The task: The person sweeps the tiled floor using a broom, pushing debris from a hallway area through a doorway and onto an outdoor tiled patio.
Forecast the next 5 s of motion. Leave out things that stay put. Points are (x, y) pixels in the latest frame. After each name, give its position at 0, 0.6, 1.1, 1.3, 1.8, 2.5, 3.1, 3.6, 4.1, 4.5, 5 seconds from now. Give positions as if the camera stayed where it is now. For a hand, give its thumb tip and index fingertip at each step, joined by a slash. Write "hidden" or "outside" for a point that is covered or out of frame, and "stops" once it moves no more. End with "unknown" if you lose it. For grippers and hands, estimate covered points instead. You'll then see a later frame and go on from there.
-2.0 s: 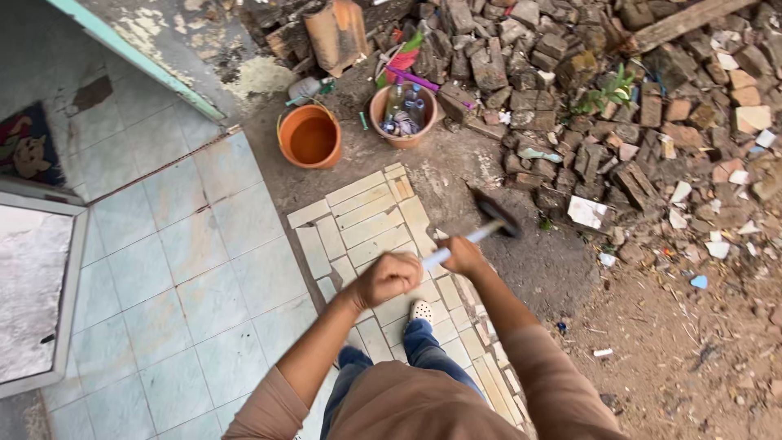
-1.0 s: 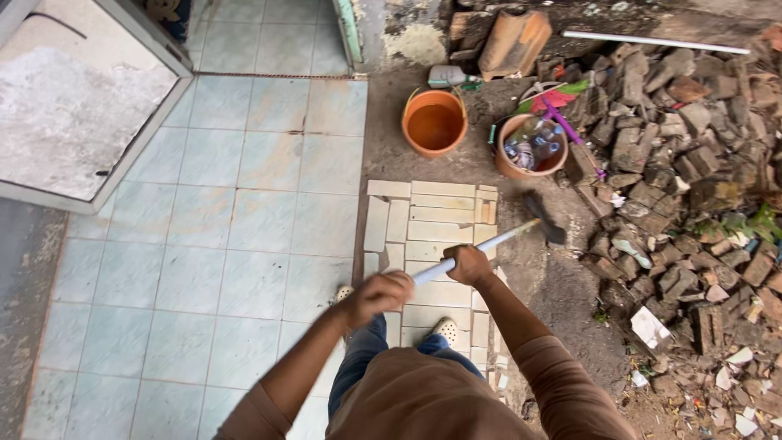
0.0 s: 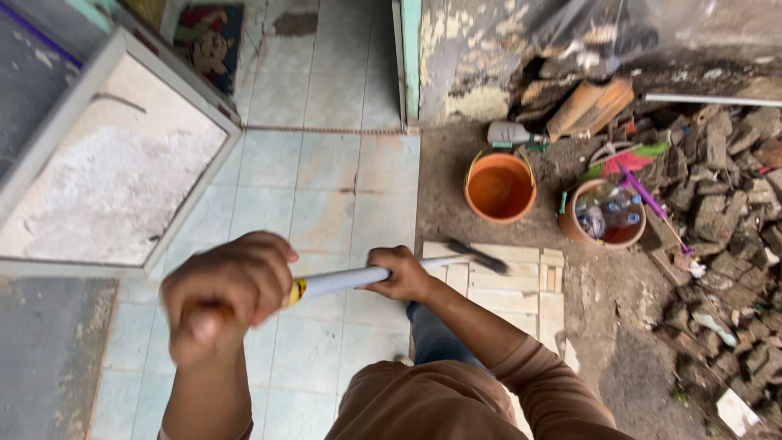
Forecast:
broom with white handle and black bristles: (379, 274) (424, 148) (444, 215) (480, 259) (318, 216) (509, 309) (167, 34) (284, 71) (412, 211) (554, 324) (529, 367)
left hand: (229, 309)/(252, 315) (437, 179)/(427, 175) (432, 185)/(433, 181) (429, 210)/(424, 211) (272, 192)/(264, 197) (386, 286)/(384, 280) (164, 40)/(140, 42) (221, 40)/(204, 33) (365, 210)/(356, 199) (464, 310)/(470, 296) (486, 372)/(476, 358)
right hand: (367, 281)/(376, 271) (416, 166)/(415, 162) (425, 223)/(432, 219) (468, 264)/(473, 260) (313, 226)/(323, 222) (466, 300)/(468, 296) (200, 91)/(206, 91) (289, 91)/(297, 100) (395, 218)/(401, 226) (495, 303)/(503, 305) (488, 335)/(491, 349)

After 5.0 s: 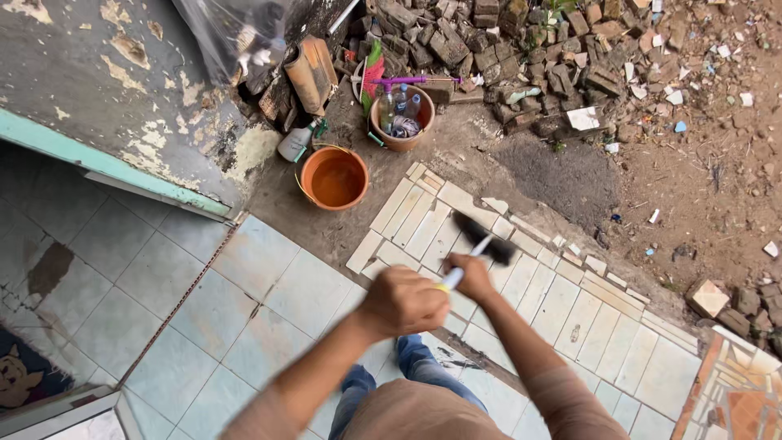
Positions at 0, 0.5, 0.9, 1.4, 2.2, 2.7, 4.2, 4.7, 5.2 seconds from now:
broom with white handle and black bristles: (470, 257) (486, 307) (554, 306) outside outside outside outside (576, 356) outside
left hand: (444, 305)/(429, 307) (463, 377)/(457, 377) (493, 392)/(493, 386) outside outside outside outside outside outside
right hand: (440, 268)/(451, 272) (453, 291)/(471, 296) (501, 305)/(514, 302) (472, 414)/(473, 416) outside (685, 425)/(689, 439) outside (534, 357)/(538, 348) outside

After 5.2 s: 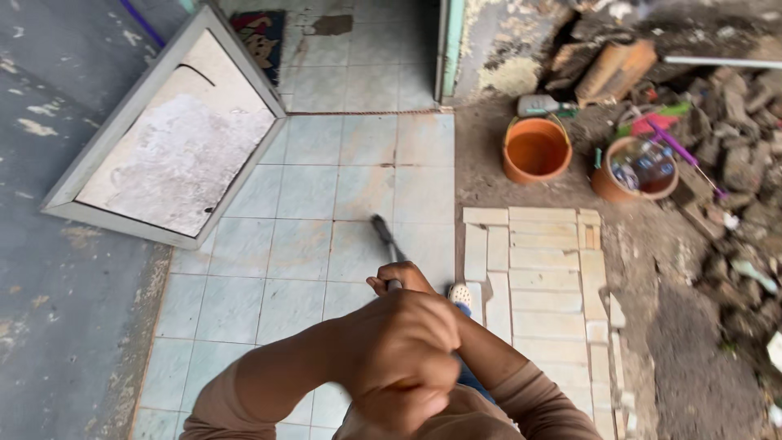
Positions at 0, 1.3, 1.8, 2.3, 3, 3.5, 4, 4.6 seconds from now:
broom with white handle and black bristles: (393, 271) (312, 141) (231, 46) (248, 22) (332, 66) outside outside (339, 30)
left hand: (429, 394)/(405, 382) (228, 113)/(236, 130) (182, 27)/(183, 43) outside (256, 14)/(256, 23) outside outside outside
right hand: (381, 284)/(391, 286) (325, 179)/(324, 171) (254, 83)/(266, 88) (273, 62)/(277, 62) (332, 102)/(341, 97) outside (242, 7)/(252, 2) (335, 62)/(344, 62)

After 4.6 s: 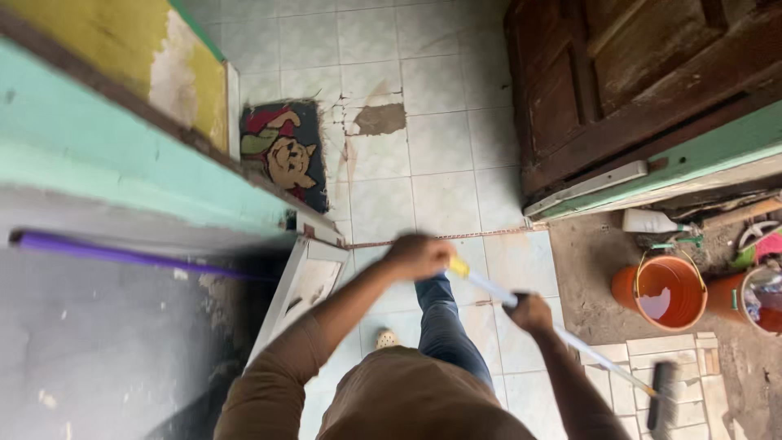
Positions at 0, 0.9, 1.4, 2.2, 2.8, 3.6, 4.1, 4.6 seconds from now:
broom with white handle and black bristles: (550, 325) outside outside (528, 117) (475, 63) (443, 74) (454, 107) (481, 85)
left hand: (447, 270)/(450, 266) outside outside (504, 78)/(505, 51) (490, 98)/(483, 79) outside (414, 77)/(411, 48) (469, 7)/outside
right hand: (497, 305)/(505, 300) (438, 3)/(448, 4) (463, 20)/(468, 35) (481, 151)/(483, 157) (429, 77)/(439, 91) (403, 103)/(415, 117) (430, 125)/(434, 134) (421, 104)/(432, 108)

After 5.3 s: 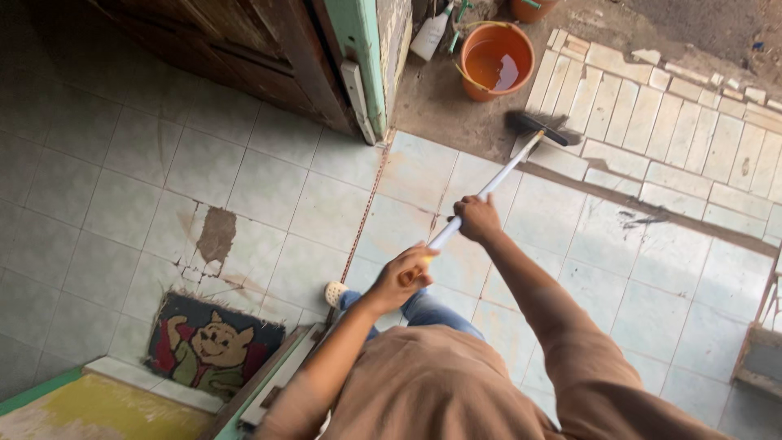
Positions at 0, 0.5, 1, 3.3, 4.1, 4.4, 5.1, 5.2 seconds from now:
broom with white handle and black bristles: (486, 192) (453, 237) (337, 280) outside outside outside outside outside
left hand: (432, 284)/(425, 275) (470, 358)/(438, 339) (358, 435)/(312, 408) outside outside outside outside outside
right hand: (441, 225)/(449, 221) (432, 256)/(440, 253) (340, 308)/(333, 297) outside outside outside outside (49, 27)/(60, 0)

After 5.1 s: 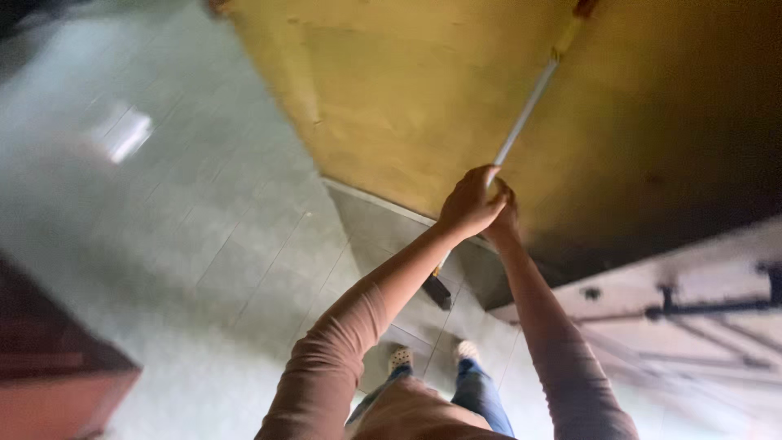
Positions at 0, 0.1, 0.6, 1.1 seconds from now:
broom with white handle and black bristles: (495, 169) (516, 168) (516, 168) hidden
left hand: (506, 191)/(496, 164) (520, 216)/(517, 191) (559, 338)/(563, 337) outside
right hand: (473, 207)/(492, 179) (496, 227)/(515, 202) (533, 332)/(532, 327) outside

